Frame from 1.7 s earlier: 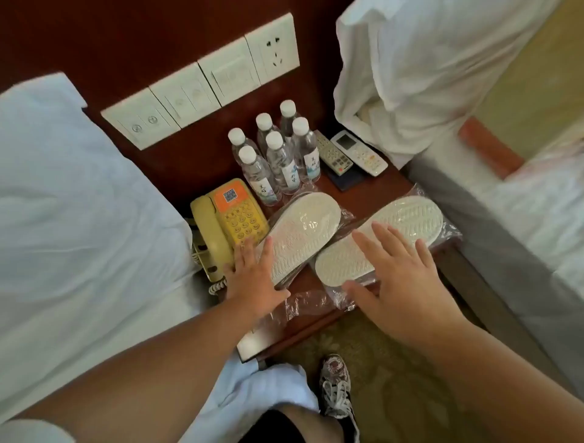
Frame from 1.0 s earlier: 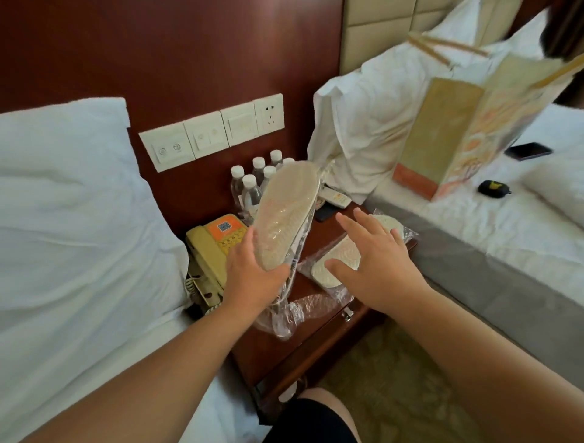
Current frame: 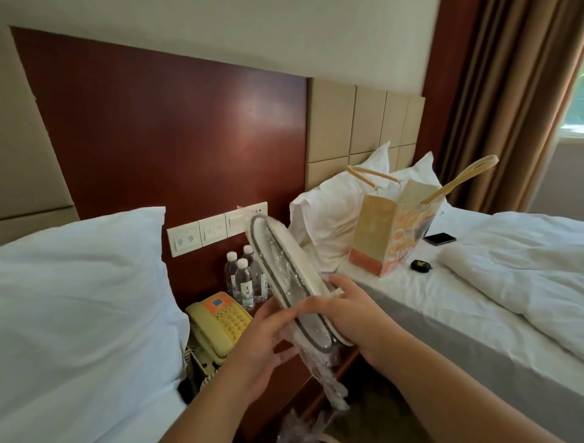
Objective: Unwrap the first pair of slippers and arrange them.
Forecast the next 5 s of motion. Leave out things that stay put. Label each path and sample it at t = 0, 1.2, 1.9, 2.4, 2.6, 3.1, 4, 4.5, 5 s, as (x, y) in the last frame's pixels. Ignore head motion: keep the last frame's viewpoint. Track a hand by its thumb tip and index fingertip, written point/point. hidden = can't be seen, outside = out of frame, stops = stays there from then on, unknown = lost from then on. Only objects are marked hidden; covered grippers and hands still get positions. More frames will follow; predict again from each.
white slipper with dark trim: (303, 274) (274, 299) (294, 320) (294, 321) (300, 318) (311, 326) (321, 322) (346, 314) (349, 291)
white slipper with dark trim: (281, 281) (298, 280) hidden hidden hidden (286, 360) hidden hidden hidden
clear plastic slipper wrapper: (294, 288) (277, 307) (283, 320) (271, 327) (271, 326) (263, 329) (273, 303) (243, 299) (228, 300)
left hand: (298, 307)/(300, 295) (258, 284)/(285, 284) (250, 287)/(261, 289) (237, 293)/(231, 298) (239, 299)/(233, 302) (227, 297)/(211, 301) (272, 287)/(257, 289) (249, 290)/(235, 288) (240, 310)/(209, 300)
right hand: (298, 303)/(323, 273) (319, 336)/(317, 335) (323, 344)/(326, 339) (328, 324)/(331, 330) (335, 319)/(334, 318) (347, 342)/(345, 325) (358, 344)/(358, 331) (381, 327)/(380, 319) (374, 305)/(374, 299)

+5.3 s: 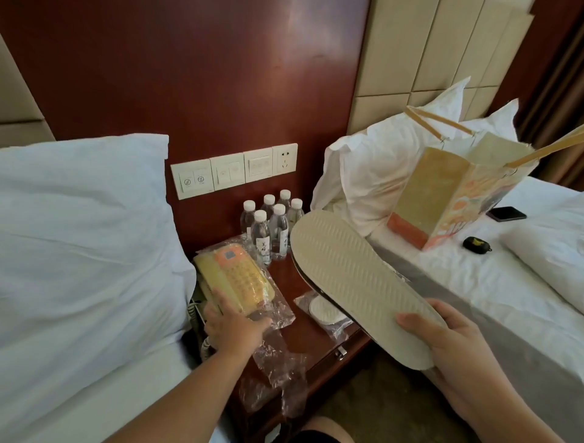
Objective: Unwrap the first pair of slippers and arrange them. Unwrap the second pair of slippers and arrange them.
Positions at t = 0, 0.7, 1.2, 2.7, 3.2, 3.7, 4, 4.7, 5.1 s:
white slipper with dark trim: (365, 288) (341, 289) (336, 348) (317, 316) (259, 299) (247, 310) stops
white slipper with dark trim: hidden (293, 277) (284, 283) (247, 297) (236, 307) hidden hidden hidden hidden
all-white slipper with logo: (328, 311) (328, 311) (328, 311) (328, 311) (328, 311) (328, 311) (328, 311) (350, 290) (369, 286)
clear plastic slipper wrapper: (246, 285) (199, 322) stops
clear plastic slipper wrapper: (327, 317) (327, 317) (327, 317) (327, 317) (327, 317) (327, 317) (327, 317) (350, 296) (361, 290)
left hand: (271, 318)/(210, 286) (319, 296)/(298, 272) (328, 340)/(303, 289) (243, 309)/(222, 290) (241, 316)/(226, 304) (224, 307)/(211, 287) (235, 311)/(222, 292) (248, 318)/(239, 297) (288, 322)/(285, 303)
right hand: (397, 318)/(397, 303) (371, 314)/(375, 305) (348, 361)/(373, 307) (351, 310)/(347, 309) (287, 305)/(282, 300) (264, 321)/(273, 308) (287, 313)/(298, 297) (329, 324)/(335, 333) (355, 311)/(362, 309)

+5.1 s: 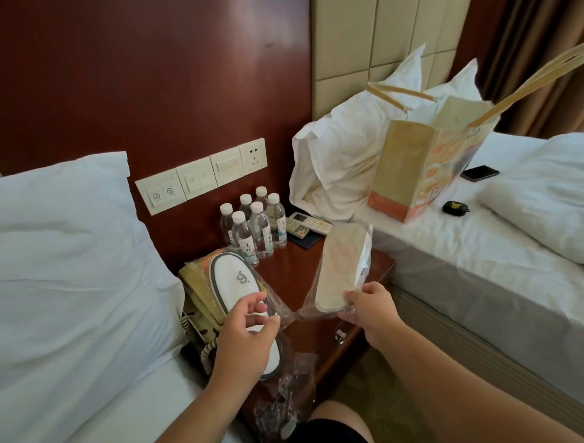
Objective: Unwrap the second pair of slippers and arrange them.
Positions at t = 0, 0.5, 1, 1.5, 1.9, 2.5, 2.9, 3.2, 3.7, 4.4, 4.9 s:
all-white slipper with logo: (343, 267) (331, 197) (302, 245) (271, 265) (237, 260) (258, 265) (289, 255) (291, 279) (307, 331) (342, 350) (397, 420)
clear plastic slipper wrapper: (339, 272) (309, 190) (290, 221) (308, 263) (282, 260) (291, 261) (298, 252) (294, 254) (302, 290) (301, 288) (294, 281)
left hand: (277, 316)/(270, 298) (378, 275)/(357, 255) (357, 270)/(375, 282) (325, 256)/(339, 257) (317, 267)/(328, 263) (333, 281)/(334, 265) (367, 306)/(357, 274) (341, 297)/(301, 251) (310, 284)/(307, 272) (305, 282)/(303, 265) (298, 273)/(293, 261)
right hand: (345, 293)/(352, 290) (346, 303)/(333, 277) (410, 385)/(363, 342) (426, 371)/(431, 391) (467, 366)/(422, 317) (432, 321)/(417, 333) (420, 278)/(423, 288) (454, 277)/(432, 297) (424, 322)/(415, 264) (442, 334)/(414, 284) (431, 404)/(409, 312)

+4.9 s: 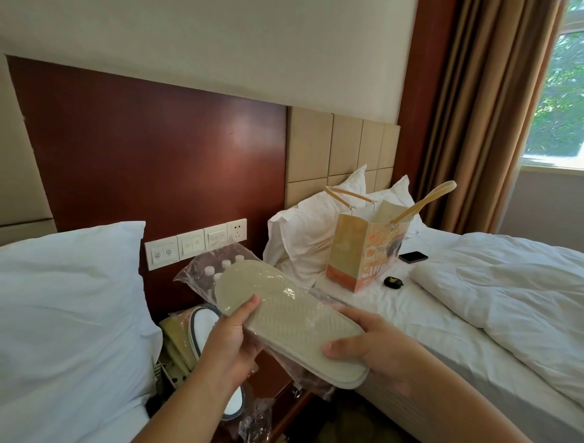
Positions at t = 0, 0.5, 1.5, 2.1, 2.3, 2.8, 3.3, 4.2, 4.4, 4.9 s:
all-white slipper with logo: (290, 320) (312, 327) (349, 350) (351, 341) (354, 344) (375, 325) (343, 316) (338, 296) (355, 292) (392, 307)
all-white slipper with logo: hidden hidden hidden hidden hidden (364, 337) (333, 329) (312, 299) (316, 303) (323, 302)
clear plastic slipper wrapper: (260, 306) hidden (339, 258) (325, 269) (316, 276) (317, 298) (281, 320) stops
left hand: (263, 300)/(261, 298) (292, 316)/(270, 314) (323, 313)/(325, 325) (297, 311)/(298, 321) (287, 314)/(285, 318) (304, 337)/(289, 338) (298, 311)/(283, 303) (327, 309)/(310, 276) (308, 305)/(298, 271) (320, 299)/(310, 284)
right hand: (323, 357)/(318, 315) (328, 348)/(331, 320) (361, 360)/(362, 336) (366, 351)/(361, 328) (368, 355)/(363, 334) (391, 337)/(385, 323) (351, 326)/(352, 320) (329, 327)/(341, 295) (361, 329)/(351, 323) (362, 322)/(372, 304)

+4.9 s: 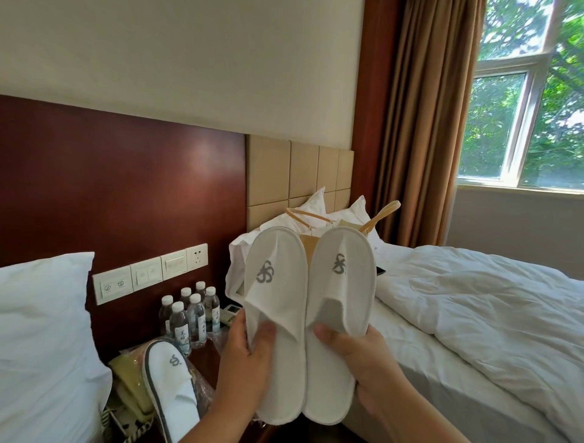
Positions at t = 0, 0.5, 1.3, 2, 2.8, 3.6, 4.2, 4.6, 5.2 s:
all-white slipper with logo: (338, 320) (347, 308) (337, 317) (330, 326) (327, 319) (326, 323) (319, 312) (336, 312) (340, 315)
all-white slipper with logo: (276, 322) (292, 303) (292, 302) (275, 305) (258, 314) (251, 319) (259, 323) (275, 320) (266, 323)
left hand: (272, 319)/(264, 305) (303, 337)/(296, 320) (297, 319)/(313, 307) (282, 311)/(289, 299) (331, 327)/(298, 298) (293, 309)/(287, 331) (301, 310)/(295, 331) (307, 340)/(301, 325) (287, 330)/(284, 347)
right hand: (310, 337)/(321, 319) (308, 331)/(322, 313) (310, 331)/(319, 308) (334, 305)/(326, 304) (339, 317)/(335, 290) (357, 305)/(350, 308) (309, 323)/(302, 335) (319, 323)/(325, 311) (322, 334)/(327, 330)

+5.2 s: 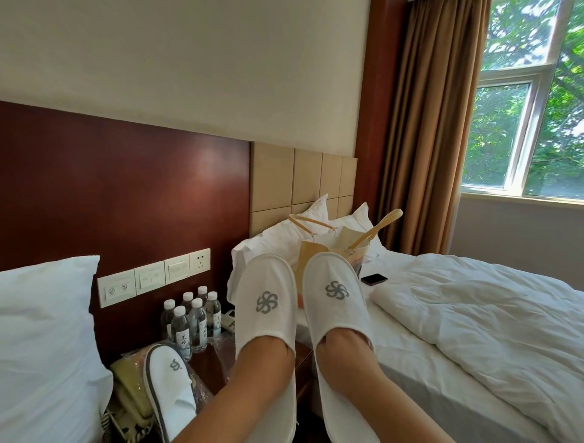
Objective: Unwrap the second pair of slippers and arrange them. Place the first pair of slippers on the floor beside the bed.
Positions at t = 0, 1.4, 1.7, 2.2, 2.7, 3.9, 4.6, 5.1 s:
all-white slipper with logo: (339, 324) (344, 334) (354, 348) (369, 339) (336, 330) (353, 333) (418, 366) outside
all-white slipper with logo: (266, 331) (281, 334) (289, 345) (313, 362) (331, 411) (364, 416) outside outside
left hand: (287, 338)/(284, 355) (294, 348)/(294, 343) (303, 364)/(303, 369) (330, 402)/(361, 356) (266, 309)/(272, 319) (276, 334)/(287, 341) (348, 375)/(358, 379) outside/(521, 418)
right hand: (322, 343)/(327, 339) (312, 361)/(323, 357) (306, 366)/(327, 363) (343, 353)/(346, 347) (360, 371)/(332, 366) (367, 371)/(358, 362) (440, 403)/(440, 413) outside

